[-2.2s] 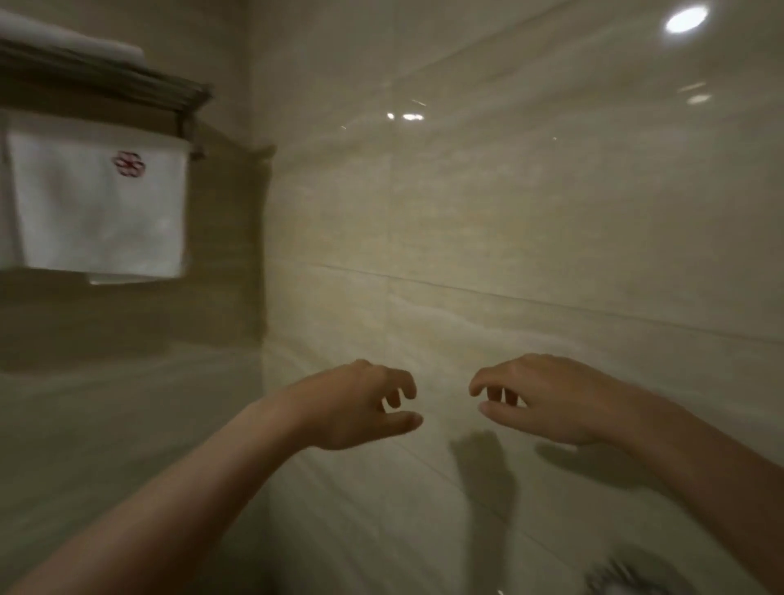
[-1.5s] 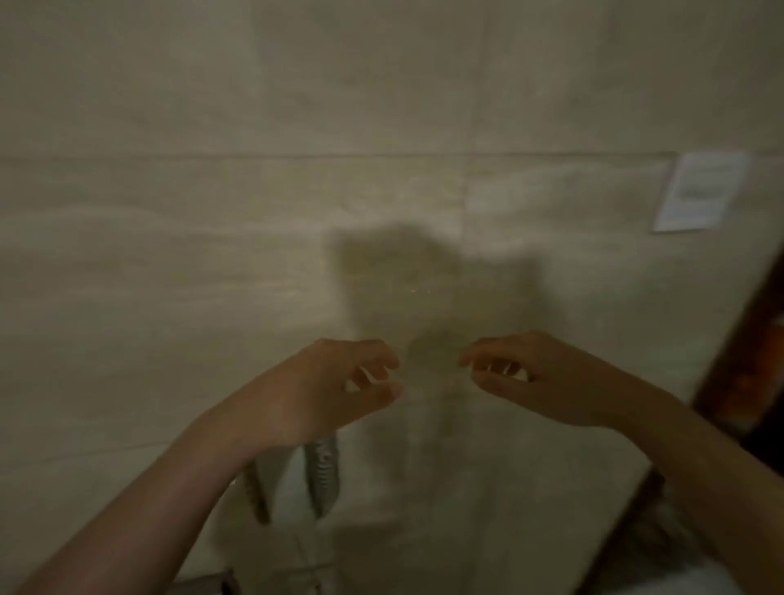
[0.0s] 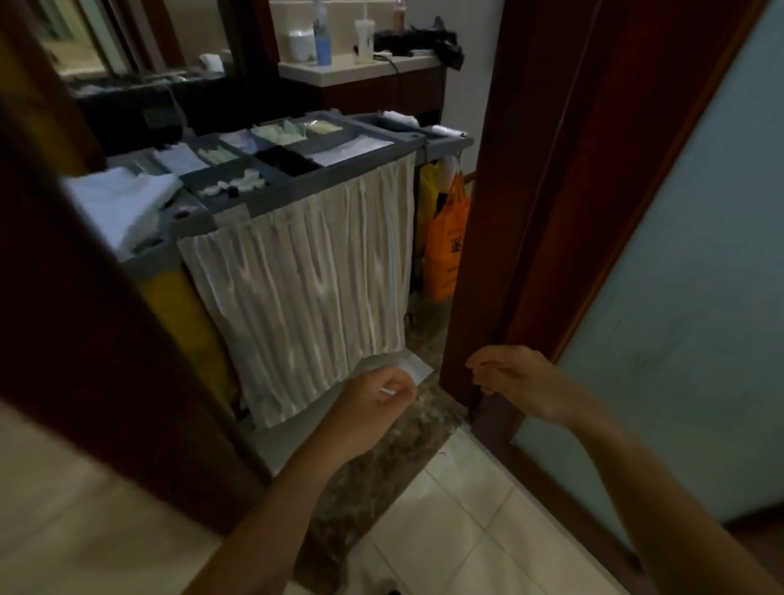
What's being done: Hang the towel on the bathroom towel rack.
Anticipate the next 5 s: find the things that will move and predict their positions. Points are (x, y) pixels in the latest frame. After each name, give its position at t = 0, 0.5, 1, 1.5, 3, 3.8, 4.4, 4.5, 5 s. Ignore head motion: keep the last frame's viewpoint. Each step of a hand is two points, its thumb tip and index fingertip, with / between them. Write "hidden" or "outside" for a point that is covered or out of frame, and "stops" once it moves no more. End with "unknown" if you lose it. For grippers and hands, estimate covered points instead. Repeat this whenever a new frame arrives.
white quilted towel: (120, 202) (120, 202) (120, 202) (120, 202) (118, 212) (114, 204) (118, 215) (120, 214) (108, 220)
left hand: (413, 384)/(421, 385) (419, 261)/(429, 263) (363, 205)/(363, 212) (241, 191)/(248, 192) (71, 158)/(66, 176) (40, 145)/(43, 164) (87, 172)/(78, 183) (72, 174)/(63, 180) (3, 198)/outside
right hand: (477, 366)/(471, 375) (461, 254)/(453, 256) (400, 192)/(394, 195) (292, 170)/(288, 170) (104, 179)/(97, 181) (110, 166)/(99, 164) (114, 175)/(107, 169) (118, 175)/(106, 170) (119, 172)/(116, 178)

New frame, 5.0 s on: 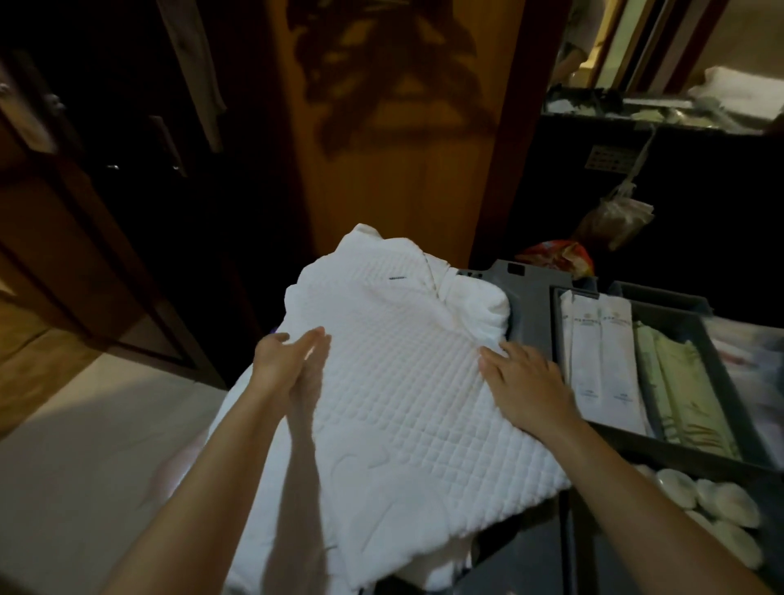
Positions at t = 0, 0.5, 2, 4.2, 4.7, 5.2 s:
white quilted towel: (410, 417) (412, 405) (292, 169) hidden hidden hidden
left hand: (324, 328)/(297, 340) (352, 294)/(347, 310) (215, 114)/(237, 127) unknown
right hand: (486, 358)/(479, 343) (488, 348)/(484, 334) (407, 164)/(377, 177) unknown

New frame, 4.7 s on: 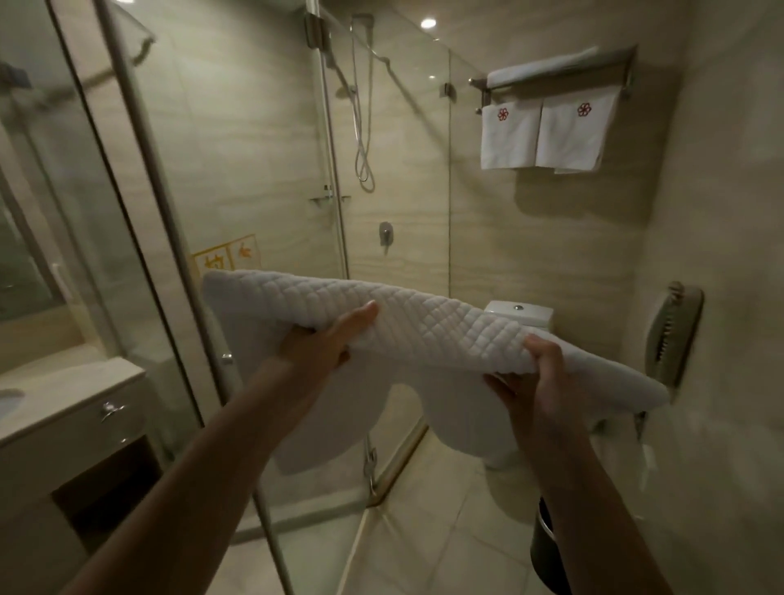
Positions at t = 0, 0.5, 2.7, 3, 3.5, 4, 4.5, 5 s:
white quilted towel: (410, 343) (436, 280) (532, 74) (542, 37) (547, 25) (546, 40) (543, 41) (537, 30)
left hand: (390, 305)/(378, 317) (432, 251)/(423, 255) (520, 94)/(517, 90) (527, 68)/(525, 48) (532, 60)/(526, 35) (524, 45)/(511, 42) (516, 44)/(515, 50) (515, 46)/(506, 41)
right hand: (515, 340)/(509, 338) (473, 283)/(458, 295) (541, 76)/(546, 58) (551, 41)/(557, 19) (552, 36)/(570, 10) (553, 48)/(571, 33) (552, 43)/(564, 39) (544, 32)/(564, 21)

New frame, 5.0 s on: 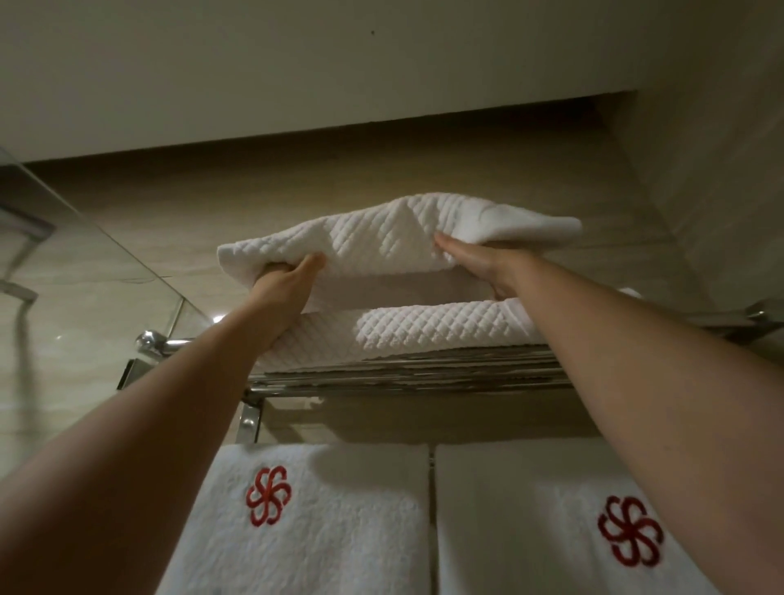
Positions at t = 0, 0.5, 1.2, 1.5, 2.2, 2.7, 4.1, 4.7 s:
white quilted towel: (392, 237) (415, 284) (423, 285) (434, 296) (452, 304) (435, 295) (373, 281) (411, 295)
white quilted towel: (416, 328) (416, 328) (416, 328) (416, 328) (416, 328) (416, 328) (366, 301) (411, 323)
left hand: (324, 252)/(302, 251) (330, 270)/(303, 285) (288, 258)/(276, 291) (287, 278)/(269, 301) (243, 295)/(215, 324) (169, 276)/(216, 349) (328, 303)/(322, 266) (324, 331)/(293, 301)
right hand: (418, 232)/(455, 258) (516, 229)/(528, 273) (598, 211)/(606, 213) (630, 257)/(623, 256) (336, 338)/(333, 276) (298, 296)/(312, 278) (364, 302)/(371, 256) (281, 423)/(280, 404)

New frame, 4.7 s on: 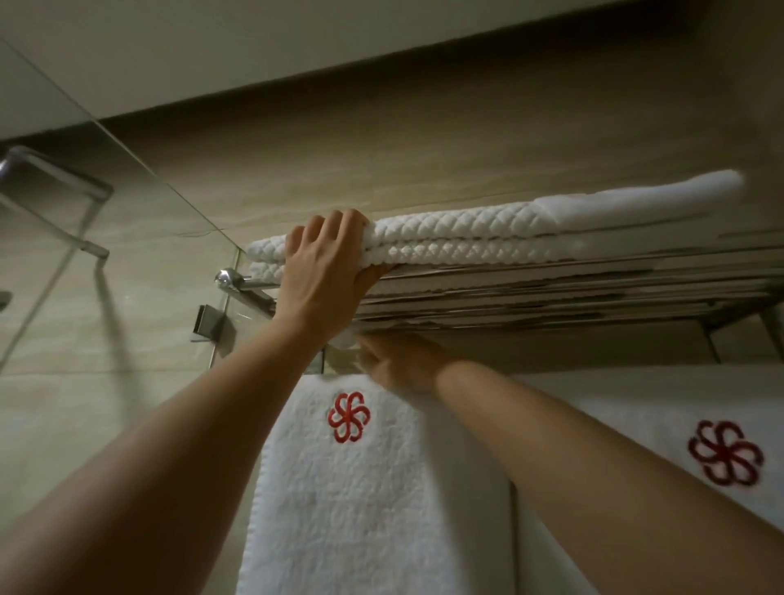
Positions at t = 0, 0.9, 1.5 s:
white quilted towel: (484, 252) (500, 245) (483, 250)
left hand: (395, 262)/(361, 234) (419, 258)/(379, 237) (435, 247)/(401, 235)
right hand: (352, 356)/(347, 340) (338, 349)/(338, 327) (547, 272)/(554, 218)

